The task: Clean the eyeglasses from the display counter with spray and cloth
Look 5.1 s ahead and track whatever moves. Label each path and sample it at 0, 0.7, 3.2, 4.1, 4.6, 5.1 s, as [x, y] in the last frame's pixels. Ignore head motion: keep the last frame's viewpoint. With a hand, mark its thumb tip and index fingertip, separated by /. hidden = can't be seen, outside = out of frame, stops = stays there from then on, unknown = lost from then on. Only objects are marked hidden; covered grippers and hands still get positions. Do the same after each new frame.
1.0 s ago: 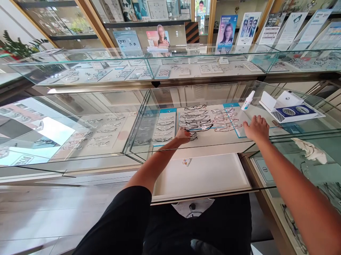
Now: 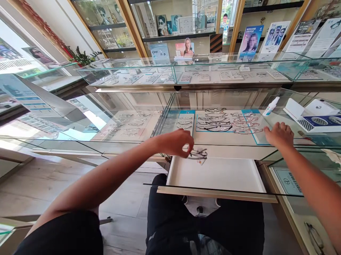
dark thin-framed eyeglasses: [198, 154] [190, 126] [186, 127] stops
dark thin-framed eyeglasses: hidden hidden [203, 134] [194, 122] [190, 115] [190, 116]
left hand: [188, 154]/[188, 156] [189, 127]/[187, 127] [206, 139]/[204, 134] [186, 123]/[187, 122] [187, 116]/[186, 115] [186, 118]/[186, 117]

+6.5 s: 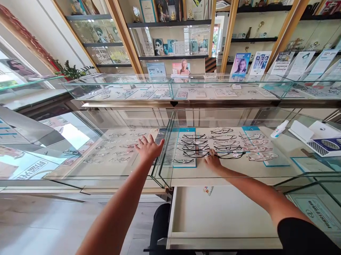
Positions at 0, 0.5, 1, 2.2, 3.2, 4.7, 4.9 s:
dark slim eyeglasses: hidden hidden [202, 163] [192, 129] stops
thin metal-framed eyeglasses: [184, 161] [184, 161] [184, 161] [184, 161] hidden [182, 165] [186, 197]

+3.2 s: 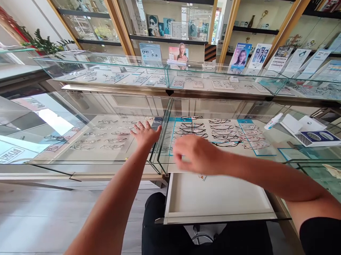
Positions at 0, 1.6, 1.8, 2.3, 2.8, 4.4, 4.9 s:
thin metal-framed eyeglasses: hidden [177, 153] [181, 183] [155, 144] [152, 143] [157, 145] [157, 145]
left hand: [160, 125]/[145, 121] [159, 130]/[149, 122] [159, 129]/[149, 121] [149, 132]/[137, 126] unknown
right hand: [177, 156]/[182, 161] [183, 153]/[182, 154] [190, 182]/[190, 180] [171, 145]/[172, 144] [165, 140]/[165, 139] unknown

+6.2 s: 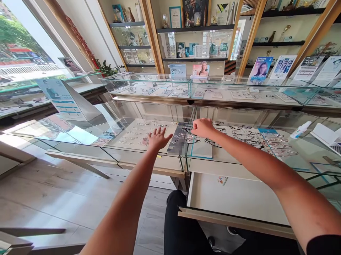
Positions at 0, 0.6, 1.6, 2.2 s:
black wire-framed eyeglasses: [187, 128] [184, 130] [182, 135] [181, 136]
right hand: [194, 132]/[196, 132] [191, 131]/[190, 130] [189, 139]/[189, 142] [185, 138]/[188, 141]

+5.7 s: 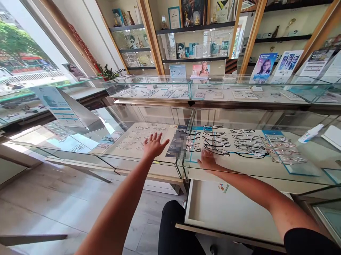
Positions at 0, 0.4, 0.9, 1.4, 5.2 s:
black wire-framed eyeglasses: [200, 162] [196, 195] [188, 130] [185, 130] [188, 125]
right hand: [196, 160]/[197, 153] [198, 213]/[195, 196] [184, 127]/[193, 131] [185, 126]/[191, 132] [251, 181]/[257, 181]

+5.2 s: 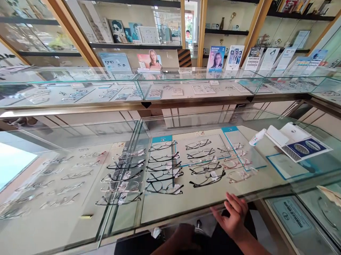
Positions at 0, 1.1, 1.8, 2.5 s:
white cleaning cloth: [331, 198] [335, 190] [328, 185] [215, 152]
clear pink eyeglasses: [240, 176] [240, 176] [232, 171] [167, 136]
right hand: [217, 204]/[223, 205] [322, 192]/[328, 186] [321, 187]/[329, 184] [210, 140]/[209, 139]

